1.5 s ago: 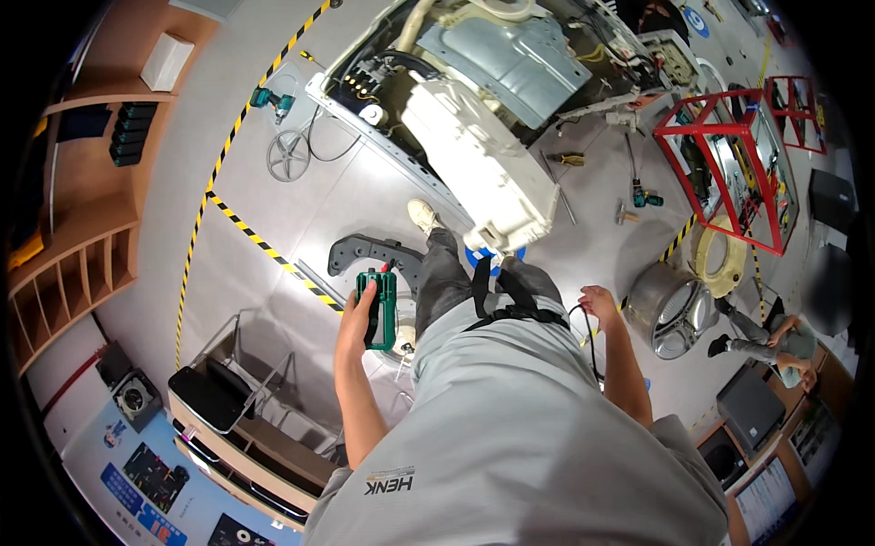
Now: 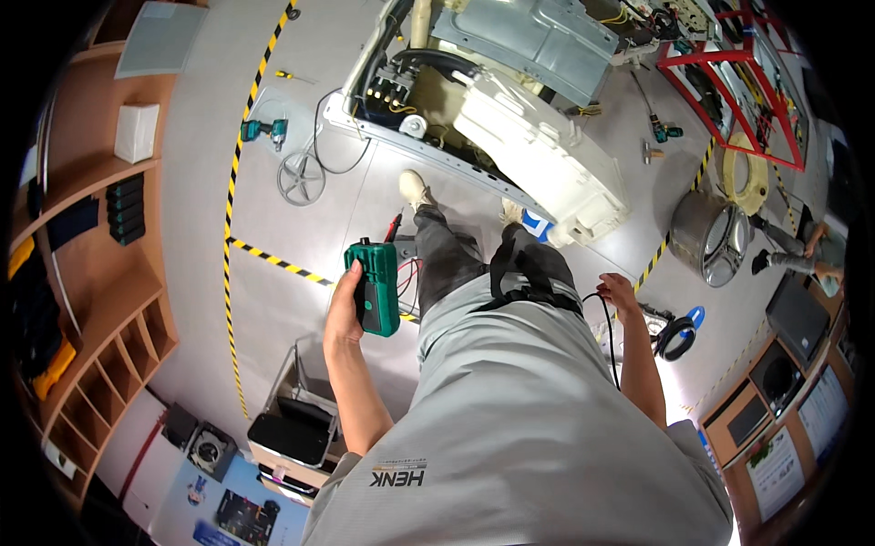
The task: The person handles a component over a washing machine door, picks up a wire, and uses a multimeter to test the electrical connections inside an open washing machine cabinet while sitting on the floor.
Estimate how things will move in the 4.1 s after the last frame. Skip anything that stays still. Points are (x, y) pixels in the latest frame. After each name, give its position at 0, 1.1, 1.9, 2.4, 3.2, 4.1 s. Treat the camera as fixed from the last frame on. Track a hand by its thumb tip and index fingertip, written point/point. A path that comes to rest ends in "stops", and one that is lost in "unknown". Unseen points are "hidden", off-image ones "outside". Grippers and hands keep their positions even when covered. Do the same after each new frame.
green digital multimeter: (373, 287) (326, 264) (346, 263) (358, 265) (371, 265) (334, 229)
red and black test probes with leads: (394, 228) (373, 211) (435, 229) (449, 231) (435, 221) (413, 177)
left hand: (351, 262)/(375, 263) (300, 256)/(352, 226) (329, 253)/(370, 237) (343, 251)/(385, 237) (353, 250)/(398, 232) (330, 226)/(362, 217)
right hand: (603, 275)/(600, 278) (357, 225)/(350, 225) (406, 225)/(402, 229) (427, 225)/(422, 228) (405, 239)/(405, 229) (384, 193)/(395, 184)

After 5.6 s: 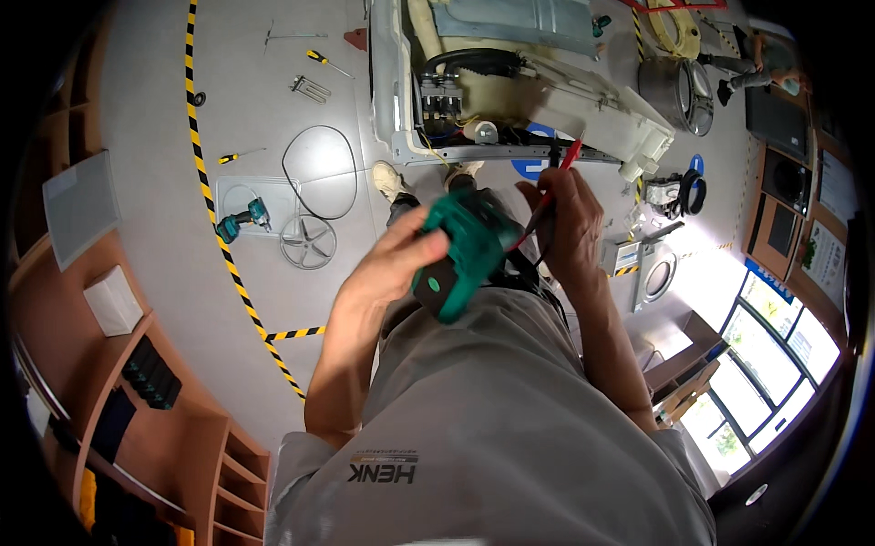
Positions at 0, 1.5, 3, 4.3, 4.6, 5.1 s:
green digital multimeter: (461, 253) (470, 192) (445, 176) (434, 195) (456, 208) (455, 217)
red and black test probes with leads: (555, 180) (523, 221) (544, 162) (503, 272) (488, 289) (483, 296)
left hand: (439, 229)/(466, 205) (427, 206)/(444, 181) (336, 205)/(403, 176) (377, 183)/(442, 175) (401, 188)/(459, 191) (415, 195)/(461, 195)
right hand: (530, 189)/(542, 181) (479, 208)/(475, 191) (517, 142)/(497, 145) (466, 250)/(458, 222) (482, 250)/(467, 235) (478, 262)/(471, 246)

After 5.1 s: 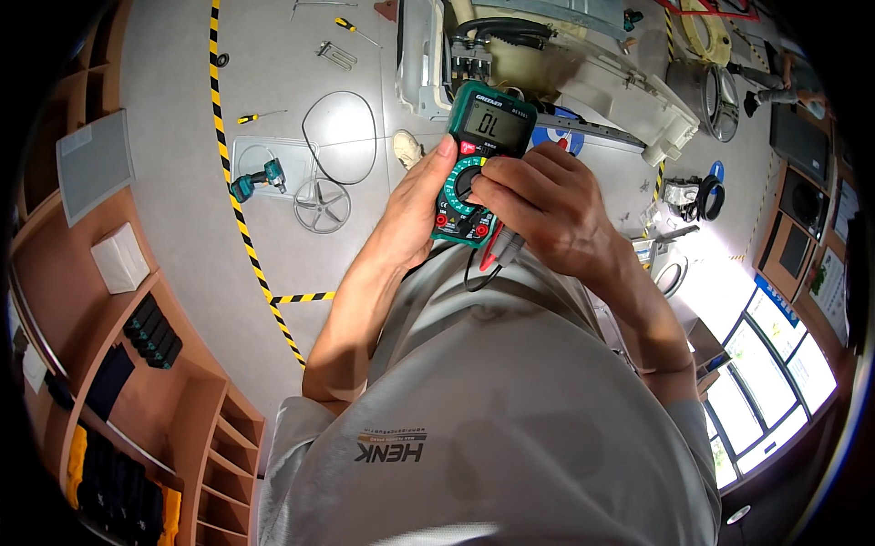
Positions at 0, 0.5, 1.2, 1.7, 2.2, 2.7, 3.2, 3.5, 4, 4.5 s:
green digital multimeter: (480, 164) (483, 164) (481, 169) (483, 171) (480, 167) (450, 155) (354, 143) (369, 140) (367, 148) (366, 148)
red and black test probes with leads: (503, 243) (504, 241) (500, 251) (498, 252) (492, 248) (507, 217) (561, 111) (519, 86) (491, 65) (490, 61)
left hand: (441, 136)/(487, 145) (446, 135)/(491, 146) (443, 136)/(492, 152) (441, 139)/(489, 154) (439, 138)/(486, 150) (402, 135)/(449, 139) (329, 145)/(373, 130) (347, 140)/(387, 128) (347, 148)/(382, 135) (345, 149)/(386, 137)
right hand: (501, 207)/(495, 188) (503, 208)/(493, 190) (500, 216)/(492, 200) (498, 217)/(490, 199) (493, 208)/(483, 191) (490, 189)/(508, 174) (559, 97)/(543, 94) (506, 85)/(503, 76) (470, 67)/(477, 65) (472, 63)/(474, 59)

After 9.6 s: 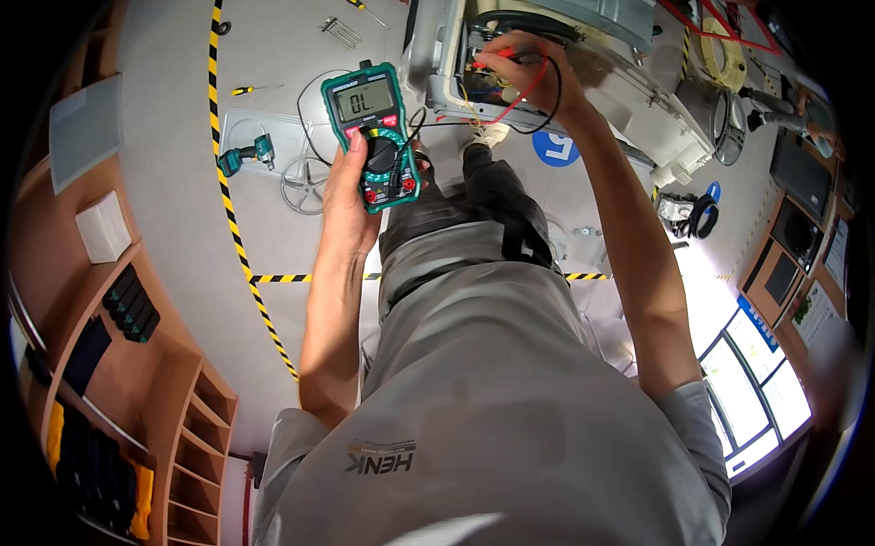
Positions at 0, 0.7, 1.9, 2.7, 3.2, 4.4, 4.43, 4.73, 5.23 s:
green digital multimeter: (372, 138) (375, 133) (412, 138) (376, 144) (384, 146) stops
red and black test probes with leads: (507, 57) (506, 60) (429, 199) (537, 80) (512, 60) (499, 61) stops
left hand: (352, 133)/(390, 123) (330, 129)/(396, 113) (368, 122)/(418, 118) (337, 132)/(392, 128) (345, 132)/(396, 132) (343, 128)/(398, 126) (344, 128)/(400, 128) (343, 128)/(398, 122) (343, 129)/(403, 128)
right hand: (488, 60)/(488, 55) (490, 60)/(488, 53) (440, 170)/(418, 154) (507, 71)/(511, 63) (499, 64)/(491, 54) (481, 72)/(484, 59) stops

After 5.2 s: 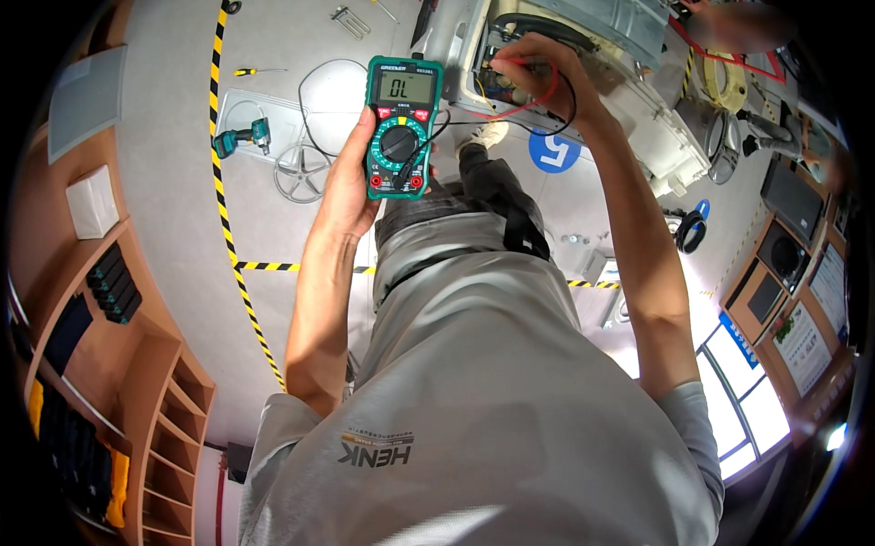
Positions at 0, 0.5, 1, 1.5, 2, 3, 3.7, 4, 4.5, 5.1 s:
green digital multimeter: (402, 128) (385, 132) (382, 130) (388, 131) (381, 134) hidden (388, 129) (386, 128) (396, 126) (391, 139)
red and black test probes with leads: (518, 63) (519, 54) (521, 59) (524, 58) (533, 56) (549, 69) (549, 71) (547, 68) (547, 74) (545, 82)
left hand: (361, 110)/(418, 116) (343, 116)/(407, 119) (332, 115)/(403, 113) (340, 116)/(409, 111) (333, 120)/(404, 118) unknown
right hand: (503, 67)/(505, 58) (496, 61)/(501, 55) (499, 62)/(499, 55) (502, 63)/(500, 55) (510, 58)/(507, 53) (528, 72)/(525, 63) (529, 73)/(523, 65) (528, 75)/(523, 67) stops

